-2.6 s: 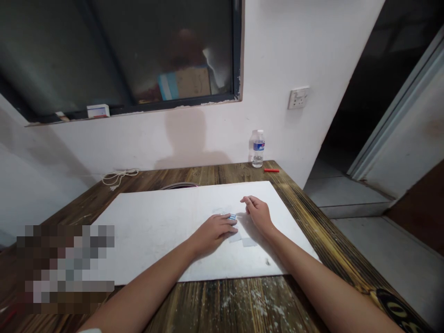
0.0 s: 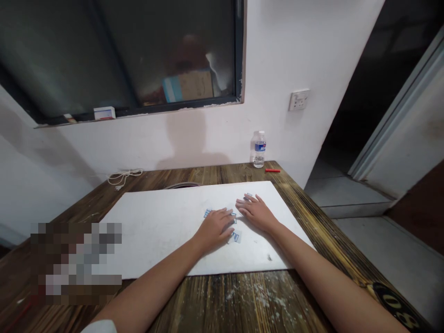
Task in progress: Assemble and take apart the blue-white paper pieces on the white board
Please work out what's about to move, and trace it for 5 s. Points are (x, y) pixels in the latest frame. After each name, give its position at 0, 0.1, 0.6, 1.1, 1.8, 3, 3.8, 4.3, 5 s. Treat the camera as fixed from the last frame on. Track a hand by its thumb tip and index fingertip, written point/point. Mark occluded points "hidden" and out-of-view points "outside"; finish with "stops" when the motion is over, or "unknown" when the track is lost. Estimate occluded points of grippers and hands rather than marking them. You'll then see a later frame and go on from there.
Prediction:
left hand: (232, 230)/(237, 219) (232, 231)/(235, 218) (233, 230)/(238, 219) (232, 229)/(233, 213) (230, 224)/(228, 211) (231, 227)/(231, 229) (228, 224)/(231, 217) (227, 222)/(229, 220) (229, 226)/(231, 213)
right hand: (240, 209)/(235, 204) (240, 210)/(236, 204) (237, 215)/(231, 206) (236, 218)/(231, 207) (236, 223)/(230, 210) (236, 223)/(230, 213) (236, 218)/(233, 218) (237, 215)/(239, 224) (257, 191)/(252, 202)

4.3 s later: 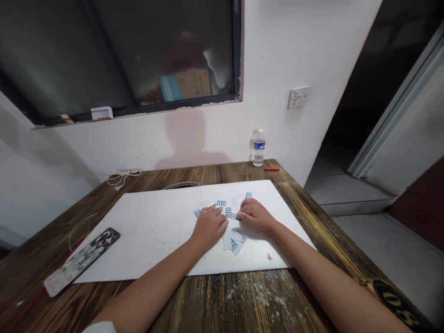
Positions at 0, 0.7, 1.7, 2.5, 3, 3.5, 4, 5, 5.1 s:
blue-white paper piece: (239, 217) (239, 218) (241, 212) (243, 212) (244, 211) stops
blue-white paper piece: (233, 245) (233, 245) (234, 245) (238, 229) (242, 226) (242, 226) (242, 228) (240, 231) (239, 231)
left hand: (226, 221)/(229, 219) (228, 225)/(230, 213) (236, 236)/(239, 237) (233, 229)/(236, 221) (237, 242)/(243, 229) (236, 238)/(242, 229) (234, 233)/(242, 231) (237, 235)/(238, 236) (236, 234)/(236, 236)
right hand: (236, 214)/(239, 224) (257, 190)/(252, 201) (242, 215)/(238, 204) (240, 226)/(235, 206) (242, 218)/(235, 206) (242, 221)/(236, 206) (242, 217)/(236, 207) (245, 219)/(235, 206) (248, 220)/(234, 207)

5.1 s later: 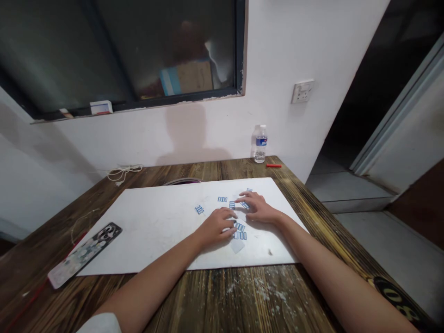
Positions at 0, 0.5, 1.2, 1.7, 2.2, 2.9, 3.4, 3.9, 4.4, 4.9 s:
blue-white paper piece: (241, 236) (241, 236) (242, 240) (244, 245) (247, 241) (254, 241) stops
left hand: (237, 230)/(237, 232) (233, 225)/(237, 223) (237, 238)/(241, 218) (235, 235)/(238, 215) (233, 247)/(239, 216) (233, 239)/(238, 215) (212, 207)/(217, 198) (215, 209)/(220, 205) (220, 214)/(216, 204) (216, 219)/(214, 208)
right hand: (248, 216)/(235, 203) (242, 223)/(235, 203) (242, 226)/(234, 202) (241, 241)/(228, 206) (243, 243)/(227, 206) (240, 254)/(220, 212) (228, 221)/(225, 209) (228, 224)/(224, 216) (227, 230)/(222, 211) (227, 226)/(224, 213)

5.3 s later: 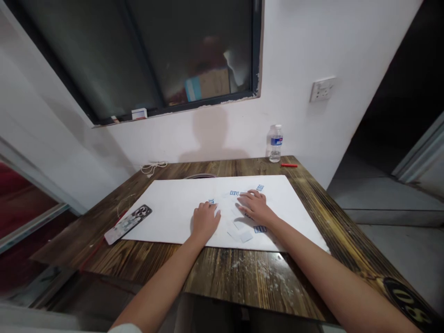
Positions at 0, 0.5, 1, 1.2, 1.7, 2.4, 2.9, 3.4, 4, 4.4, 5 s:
blue-white paper piece: (212, 202) (209, 203) (206, 204) (205, 205) (203, 209) (203, 217) hidden hidden hidden hidden hidden
left hand: (219, 211)/(217, 206) (209, 205)/(209, 208) (213, 212)/(217, 205) (211, 209)/(215, 204) (209, 211)/(209, 201) (203, 210)/(207, 208) (215, 213)/(217, 205) (214, 210)/(217, 207) (219, 218)/(222, 204) (218, 216)/(221, 207) (227, 223)/(231, 209)
right hand: (239, 206)/(237, 200) (241, 202)/(239, 200) (242, 201)/(240, 200) (242, 201)/(240, 201) (242, 201)/(240, 201) (242, 202)/(240, 203) (241, 202)/(240, 203) (242, 202)/(240, 203) (260, 192)/(252, 191) (248, 211)/(234, 205) (249, 206)/(238, 202)

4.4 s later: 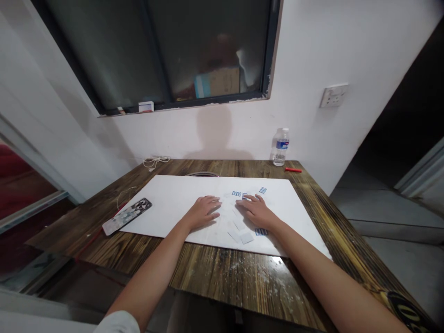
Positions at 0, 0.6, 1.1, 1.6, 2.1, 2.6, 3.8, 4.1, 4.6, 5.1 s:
blue-white paper piece: (245, 196) (242, 199) (239, 203) stops
left hand: (219, 215)/(222, 206) (228, 223)/(232, 209) (223, 214)/(225, 202) (218, 208)/(218, 200) stops
right hand: (249, 212)/(236, 204) (250, 207)/(240, 202) (261, 195)/(256, 188) (262, 198)/(256, 194) (263, 203)/(254, 206) (266, 197)/(259, 199) (256, 208)/(252, 206) (254, 225)/(245, 196) (252, 219)/(250, 194) (258, 209)/(259, 192)

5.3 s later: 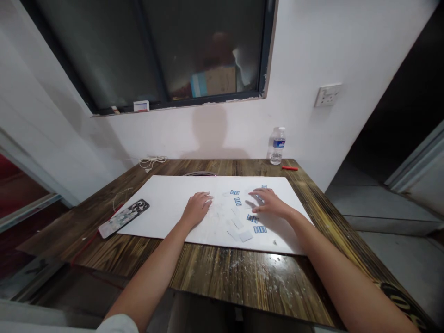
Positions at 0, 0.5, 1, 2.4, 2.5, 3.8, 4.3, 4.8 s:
blue-white paper piece: (259, 229) hidden hidden hidden hidden (220, 214) (213, 202) (214, 203)
left hand: (210, 201)/(213, 199) (208, 197)/(211, 197) (209, 198)/(212, 197) (211, 202)/(216, 200) (211, 202)/(215, 200) (221, 213)/(219, 214) (213, 199)/(212, 200) (214, 201)/(213, 201)
right hand: (251, 210)/(247, 195) (243, 245)/(245, 234) (244, 240)/(245, 235) (245, 241)/(242, 235) (246, 239)/(242, 235) (224, 229)/(218, 221) (233, 239)/(225, 227) (232, 238)/(227, 228)

